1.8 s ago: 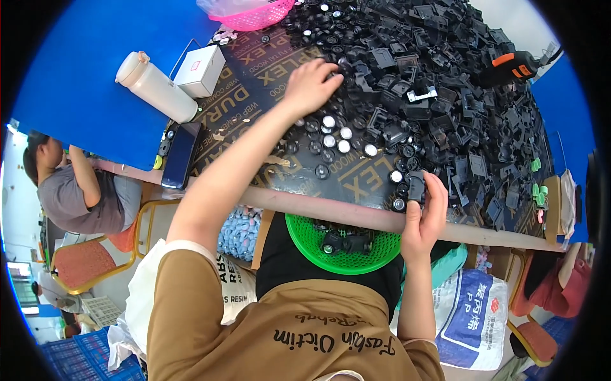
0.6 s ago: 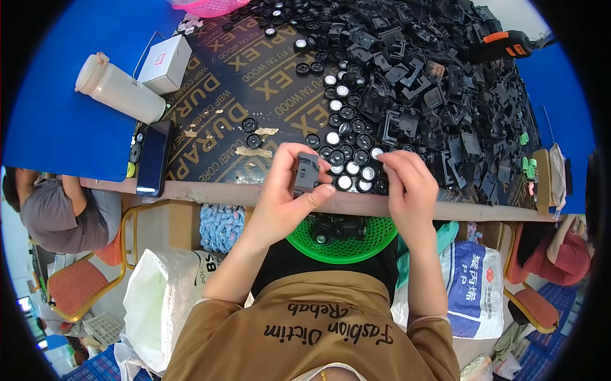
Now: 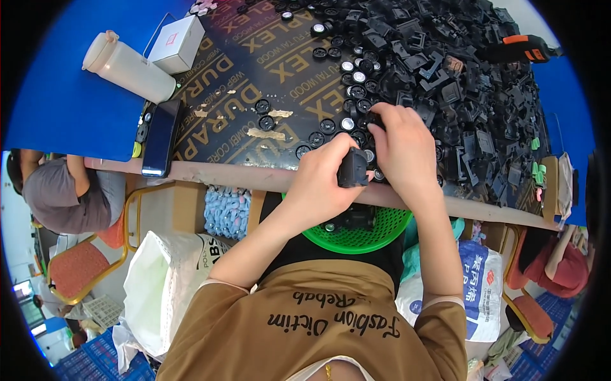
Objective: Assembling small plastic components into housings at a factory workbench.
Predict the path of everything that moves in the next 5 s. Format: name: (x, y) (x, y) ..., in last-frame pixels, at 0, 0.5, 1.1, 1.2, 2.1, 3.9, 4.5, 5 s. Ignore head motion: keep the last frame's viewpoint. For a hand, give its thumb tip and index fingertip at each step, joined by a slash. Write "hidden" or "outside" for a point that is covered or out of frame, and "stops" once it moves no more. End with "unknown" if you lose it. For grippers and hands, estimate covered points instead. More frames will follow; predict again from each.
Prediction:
black plastic housing: (353, 169) (360, 189) (364, 219) (353, 187) (377, 183) (363, 173) (354, 234) (358, 216)
black plastic housing: hidden hidden hidden hidden hidden (404, 103) (404, 103) (411, 92)
black wheel with silver hub: (375, 120) (379, 196) (376, 219) (369, 178) (378, 146) (362, 149) hidden hidden
black wheel with silver hub: hidden (397, 141) (397, 141) (399, 141) (381, 215) (368, 196) hidden hidden
left hand: (369, 176)/(355, 157) (371, 189)/(364, 173) (367, 224)/(377, 196) (376, 215)/(379, 147) (358, 146)/(379, 134) (336, 147)/(363, 145) (361, 253)/(368, 230) (385, 115)/(399, 107)
right hand: (378, 127)/(381, 112) (374, 208)/(382, 184) (387, 206)/(388, 187) (411, 157)/(403, 139) (369, 216)/(388, 211) (367, 199)/(374, 173) (417, 187)/(420, 181) (411, 187)/(412, 171)

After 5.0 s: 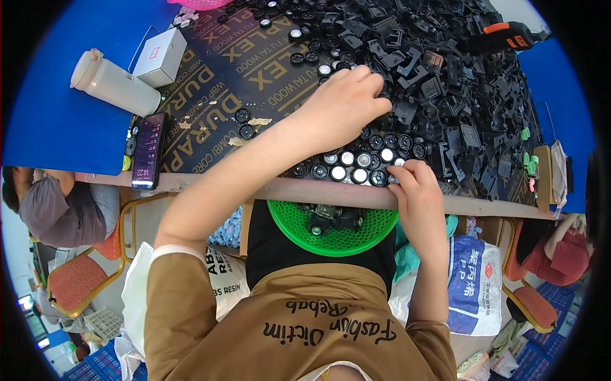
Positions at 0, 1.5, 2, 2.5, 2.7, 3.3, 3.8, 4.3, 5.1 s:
black plastic housing: (390, 91) (345, 212) (354, 210) (350, 203) (351, 192) (344, 184) (354, 197) (353, 197) (349, 194)
black wheel with silver hub: (394, 177) (362, 236) (374, 231) (363, 228) (362, 225) (353, 222) (357, 230) (354, 220) hidden
left hand: (366, 116)/(380, 107) (361, 233)/(348, 216) (367, 217)/(361, 201) (353, 166)/(364, 144) (345, 160)/(358, 126) (311, 140)/(352, 147) (332, 162)/(363, 161) (344, 175)/(354, 155) (366, 205)/(357, 181)
right hand: (396, 186)/(397, 170) (355, 249)/(363, 217) (367, 246)/(378, 220) (356, 235)/(363, 219) (357, 234)/(365, 220) (351, 228)/(365, 223) (352, 224)/(367, 216) (355, 222)/(373, 202) (391, 174)/(393, 155)

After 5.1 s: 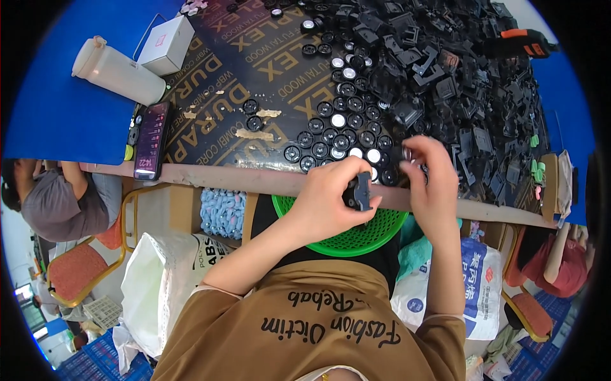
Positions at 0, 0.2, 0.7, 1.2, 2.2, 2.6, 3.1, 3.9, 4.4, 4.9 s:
black plastic housing: (358, 191) (361, 196) (359, 200) (363, 212) (329, 218) (329, 218) hidden hidden hidden hidden
black plastic housing: (407, 112) (407, 112) (407, 112) (407, 112) (398, 121) (394, 124) (374, 200) (350, 208) (345, 158) (365, 175)
black wheel with silver hub: (405, 154) (377, 200) (378, 208) (373, 210) hidden hidden hidden hidden hidden hidden
black wheel with silver hub: hidden hidden hidden hidden (413, 164) (427, 179) (384, 207) (361, 207) (345, 131) hidden
black wheel with silver hub: hidden hidden hidden hidden hidden hidden hidden hidden (384, 189) (368, 207)
left hand: (375, 204)/(366, 178) (375, 209)/(372, 179) (375, 213)/(372, 183) (368, 216)/(374, 189) (409, 131)/(396, 108) (382, 139)/(401, 109) (376, 198)/(380, 179) (370, 232)/(365, 185) (321, 109)/(358, 130) (344, 127)/(377, 138)
right hand: (402, 173)/(405, 154) (377, 214)/(382, 190) (375, 215)/(387, 194) (371, 214)/(384, 185) (413, 171)/(414, 152) (417, 184)/(427, 170) (377, 217)/(393, 189) (382, 191)/(380, 174) (376, 193)/(392, 182) (366, 204)/(379, 198)

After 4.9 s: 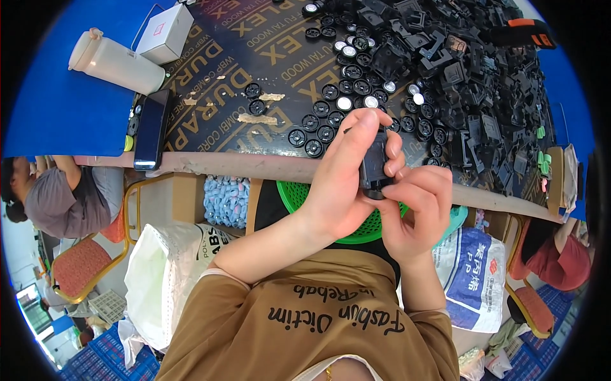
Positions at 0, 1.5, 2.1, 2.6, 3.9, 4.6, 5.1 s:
black plastic housing: (373, 160) (328, 201) hidden hidden hidden hidden hidden
black plastic housing: (388, 63) (392, 64) (375, 132) (395, 176) (399, 178) (347, 133) (367, 132)
black wheel with silver hub: hidden (411, 164) (414, 174) (396, 207) (405, 227) (344, 104) (347, 111)
black wheel with silver hub: hidden hidden hidden hidden hidden (407, 142) (387, 184)
left hand: (351, 110)/(385, 121) (380, 54)/(373, 40) (384, 143)/(367, 130) (345, 176)/(380, 172) (370, 207)/(386, 193) (342, 126)/(319, 80) (355, 118)/(359, 98)
right hand: (374, 191)/(388, 183) (412, 172)/(412, 157) (408, 182)/(422, 160) (403, 214)/(414, 196) (402, 231)/(409, 205) (411, 151)/(414, 139) (383, 188)/(387, 173)

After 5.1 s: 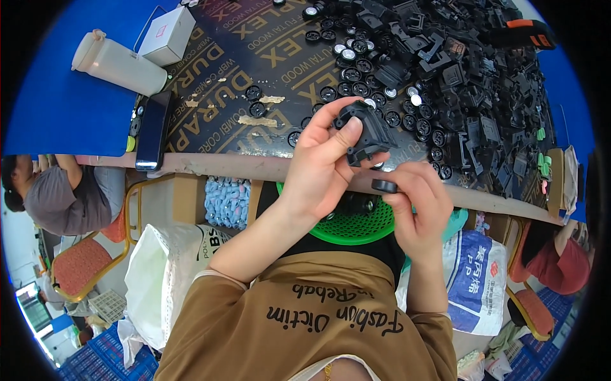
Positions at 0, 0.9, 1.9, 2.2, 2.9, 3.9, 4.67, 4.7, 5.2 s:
black plastic housing: (364, 133) (380, 168) (363, 212) (363, 212) (363, 212) hidden hidden hidden hidden
black plastic housing: hidden hidden (432, 56) (434, 45) (326, 127) (361, 209) (357, 182) (356, 181) (365, 197)
black wheel with silver hub: (345, 113) (358, 145) hidden hidden hidden hidden hidden hidden hidden
black wheel with silver hub: (385, 186) (385, 203) hidden hidden hidden hidden hidden hidden hidden
black wheel with silver hub: hidden hidden (423, 167) (424, 167) (412, 168) (383, 240) (360, 226) (360, 226) hidden
left hand: (353, 120)/(357, 100) (375, 166)/(366, 132) (359, 185)/(380, 177) (432, 72)/(425, 56) (311, 116)/(313, 103) (376, 218)/(367, 193) (368, 201)/(376, 154) (370, 200)/(377, 159) (378, 193)/(364, 181)
right hand: (380, 190)/(385, 175) (382, 188)/(396, 168) (420, 172)/(427, 163) (422, 168)/(426, 159) (410, 175)/(415, 163) (377, 255)/(398, 210) (359, 229)/(371, 211) (359, 231)/(369, 212) (427, 156)/(434, 146)

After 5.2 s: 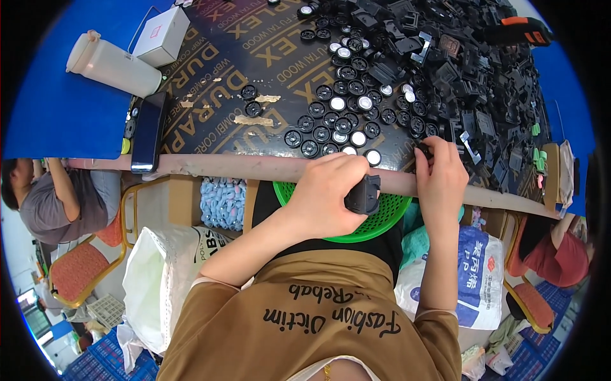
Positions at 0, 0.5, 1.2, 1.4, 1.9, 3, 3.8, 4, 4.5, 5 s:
black plastic housing: (363, 194) (364, 192) (363, 215) (357, 227) (351, 207) (351, 207) hidden hidden hidden hidden
black plastic housing: hidden hidden hidden hidden hidden outside (356, 194) (358, 199) (363, 195) (337, 171)
black wheel with silver hub: (423, 150) (379, 202) (371, 209) hidden hidden hidden hidden hidden hidden hidden
black wheel with silver hub: (372, 157) (372, 157) (372, 157) (373, 157) (381, 161) (390, 157) (382, 212) (383, 217) hidden hidden
left hand: (375, 191)/(362, 179) (366, 198)/(360, 177) (355, 214)/(360, 197) (347, 230)/(371, 209) (408, 50)/(394, 31) outside (369, 175)/(366, 169) (375, 182)/(369, 177) (376, 197)/(375, 165) (354, 195)/(346, 135)
right hand: (424, 153)/(430, 143) (378, 209)/(383, 187) (373, 212)/(374, 185) (391, 164)/(386, 156) (375, 167)/(384, 151) (386, 165)/(390, 146) (375, 219)/(385, 198) (387, 225)/(396, 185) (368, 227)/(389, 199) (334, 217)/(336, 207)

